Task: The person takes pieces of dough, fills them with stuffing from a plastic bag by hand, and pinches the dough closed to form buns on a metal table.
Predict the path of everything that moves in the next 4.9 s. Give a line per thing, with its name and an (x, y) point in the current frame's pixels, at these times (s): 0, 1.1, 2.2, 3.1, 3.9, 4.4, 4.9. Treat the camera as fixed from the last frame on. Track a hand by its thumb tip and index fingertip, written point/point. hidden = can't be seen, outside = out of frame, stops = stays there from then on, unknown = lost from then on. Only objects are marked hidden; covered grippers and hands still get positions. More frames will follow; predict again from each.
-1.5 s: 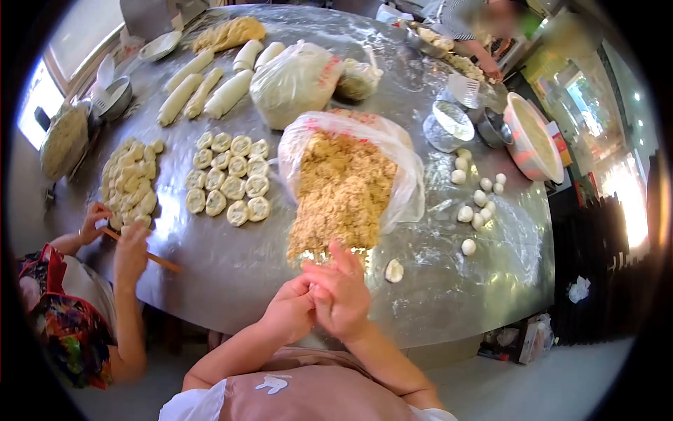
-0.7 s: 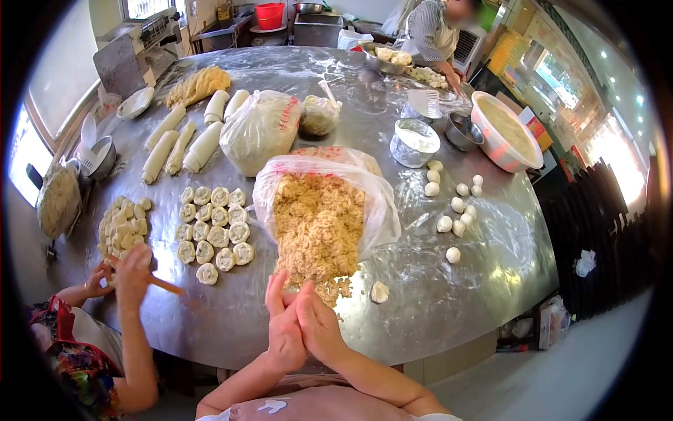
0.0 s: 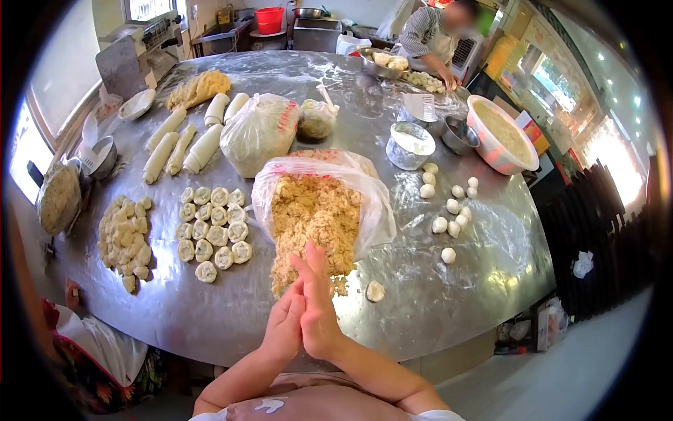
white dough bun: hidden (283, 317) (317, 311) (420, 200) stops
white dough bun: (206, 272) (206, 272) (206, 272) (210, 271) (259, 297) (278, 312) (298, 304)
left hand: (296, 290)/(315, 278) (290, 311)/(299, 293) (258, 281)/(288, 277) (211, 272)/(200, 271) (254, 292)/(265, 284) (280, 308)/(285, 298) (286, 291)/(299, 285)
right hand: (303, 310)/(298, 256) (293, 314)/(285, 309) (306, 298)/(287, 302) (357, 277)/(359, 267) (314, 314)/(321, 286) (322, 292)/(323, 284) (304, 303)/(304, 295)

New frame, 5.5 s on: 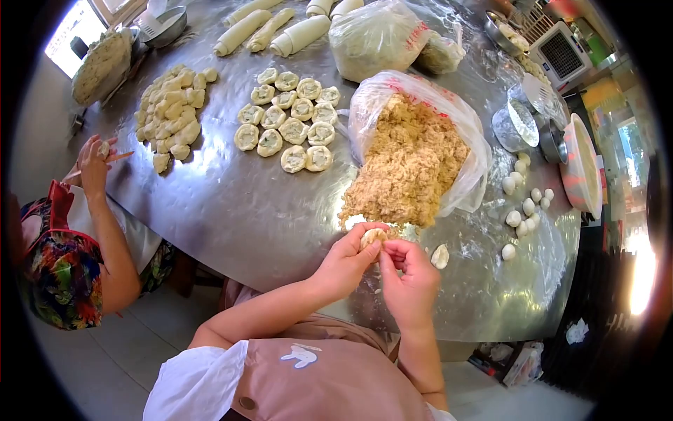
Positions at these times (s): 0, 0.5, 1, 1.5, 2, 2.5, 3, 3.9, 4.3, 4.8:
white dough bun: (373, 240) (376, 253) (377, 264) (400, 248) (401, 250) (401, 251) (385, 251) (359, 252) (356, 257) (345, 249)
left hand: (378, 242)/(388, 229) (383, 249)/(395, 239) (387, 264)/(400, 245) (394, 260)/(405, 227) (373, 278)/(405, 216) (402, 268)/(411, 230) (341, 193)/(352, 237) (356, 236)/(383, 250) (370, 242)/(378, 210) (376, 246)/(385, 226)
right hand: (384, 254)/(390, 243) (354, 272)/(391, 228) (383, 270)/(384, 244) (437, 236)/(419, 217) (402, 241)/(383, 238) (437, 233)/(438, 191) (366, 252)/(391, 213) (367, 257)/(347, 248) (383, 254)/(349, 246) (402, 249)/(374, 242)

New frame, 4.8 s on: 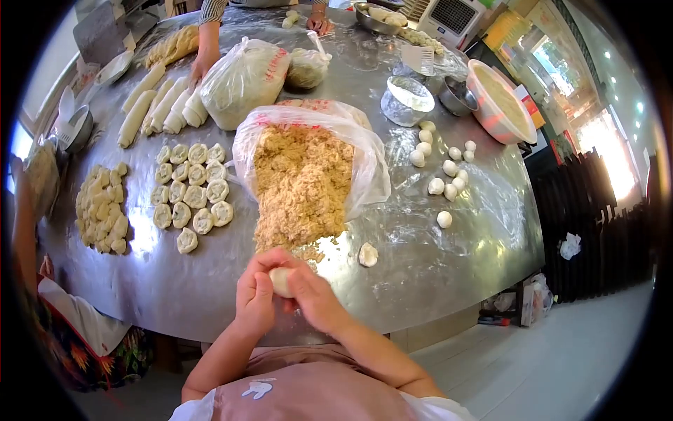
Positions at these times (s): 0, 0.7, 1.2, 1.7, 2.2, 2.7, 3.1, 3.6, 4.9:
white dough bun: (282, 281) (435, 163) stops
white dough bun: (187, 241) (195, 243) (223, 265) (240, 271) (260, 273) (264, 265) (268, 273) (275, 277) (283, 285)
left hand: (266, 274)/(276, 253) (198, 240)/(185, 240) (212, 255)/(221, 246) (235, 263)/(244, 252) (257, 266)/(263, 255) (270, 266)/(272, 253) (260, 261)/(276, 257) (277, 272)/(290, 258) (283, 300)/(241, 239)
right hand: (296, 268)/(277, 270) (295, 264)/(307, 239) (304, 262)/(313, 243) (306, 286)/(327, 252) (280, 273)/(284, 258) (274, 276)/(277, 256) (260, 305)/(269, 247) (269, 281)/(265, 261) (284, 264)/(279, 263)

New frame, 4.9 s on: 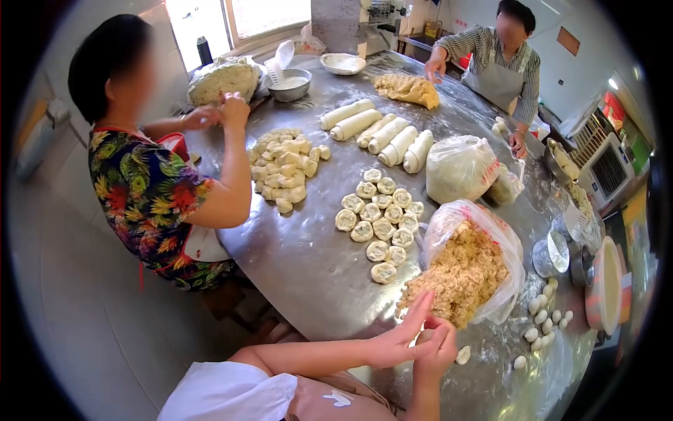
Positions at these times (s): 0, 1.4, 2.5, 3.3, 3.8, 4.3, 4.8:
white dough bun: (426, 338) hidden (388, 338) (363, 335) (359, 333) (378, 325) (385, 338)
small lump of dough scraps: (463, 355) (463, 355) (470, 352) (482, 372) (482, 372) (459, 363) (457, 356)
left hand: (434, 348)/(427, 291) (414, 354)/(419, 346) (417, 312)/(426, 329) (401, 314)/(397, 330) (396, 300)/(391, 326) (407, 298)/(414, 317) (413, 303)/(408, 325)
right hand: (442, 325)/(431, 322) (415, 347)/(423, 344) (465, 353)/(478, 346) (468, 335)/(486, 334) (394, 326)/(427, 314) (452, 363)/(466, 356) (434, 347)/(450, 334)

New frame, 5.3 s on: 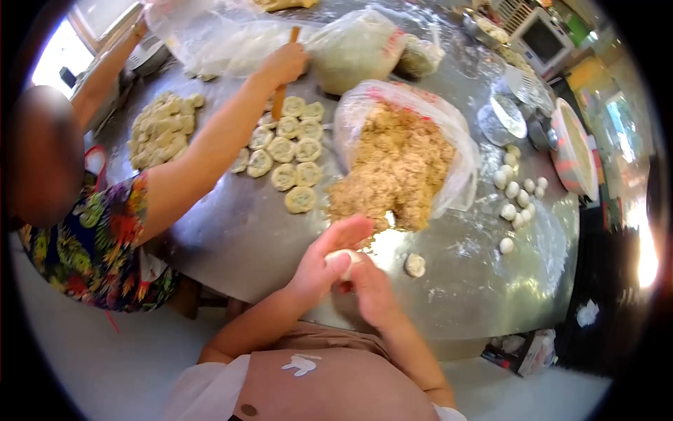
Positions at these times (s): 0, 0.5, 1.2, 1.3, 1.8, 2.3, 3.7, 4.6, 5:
white dough bun: (342, 264) (390, 252) (533, 155) stops
white dough bun: (300, 200) (300, 200) (313, 203) (315, 207) (311, 243) (339, 246) (349, 258) (348, 264) (367, 259)
left hand: (339, 229)/(366, 233) (329, 222)/(334, 204) (321, 211)/(304, 202) (322, 213)/(308, 203) (317, 238)/(324, 227) (339, 245)/(347, 233) (347, 245)/(364, 239) (361, 264)/(369, 243) (373, 258)/(385, 238)
right hand: (355, 264)/(338, 263) (431, 244)/(401, 245) (420, 247)/(424, 235) (405, 256)/(417, 238) (370, 233)/(385, 208) (382, 243)/(387, 228) (339, 282)/(363, 234) (332, 285)/(350, 244) (382, 257)/(374, 248)

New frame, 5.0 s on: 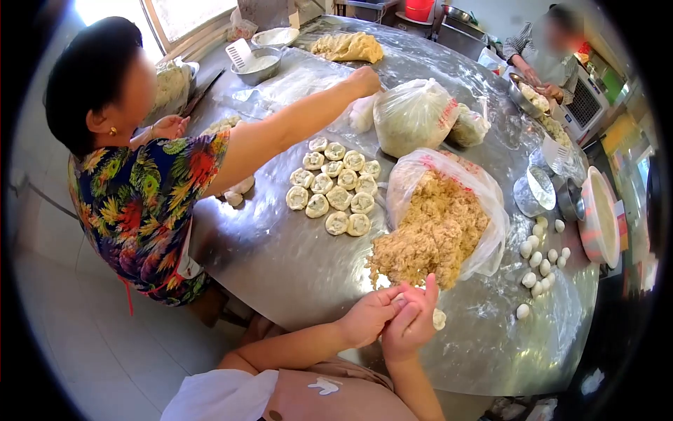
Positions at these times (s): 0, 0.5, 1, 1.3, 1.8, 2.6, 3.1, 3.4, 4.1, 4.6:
white dough bun: (400, 303) (414, 305) hidden hidden hidden (396, 313) (384, 348) (386, 330) (382, 309) (385, 309)
left hand: (406, 303)/(418, 288) (419, 306)/(428, 295) (408, 324)/(407, 268) (402, 359)/(423, 301) (404, 359)/(424, 320) (397, 322)/(403, 305) (393, 357)/(381, 354) (396, 296)/(391, 326) (388, 277)/(412, 292) (401, 297)/(407, 284)
right hand: (414, 301)/(408, 294) (452, 297)/(424, 267) (410, 299)/(417, 283) (392, 308)/(423, 274) (419, 284)/(440, 263) (388, 315)/(397, 303) (431, 321)/(436, 321) (428, 325)/(434, 316) (400, 306)/(375, 305) (396, 311)/(381, 310)

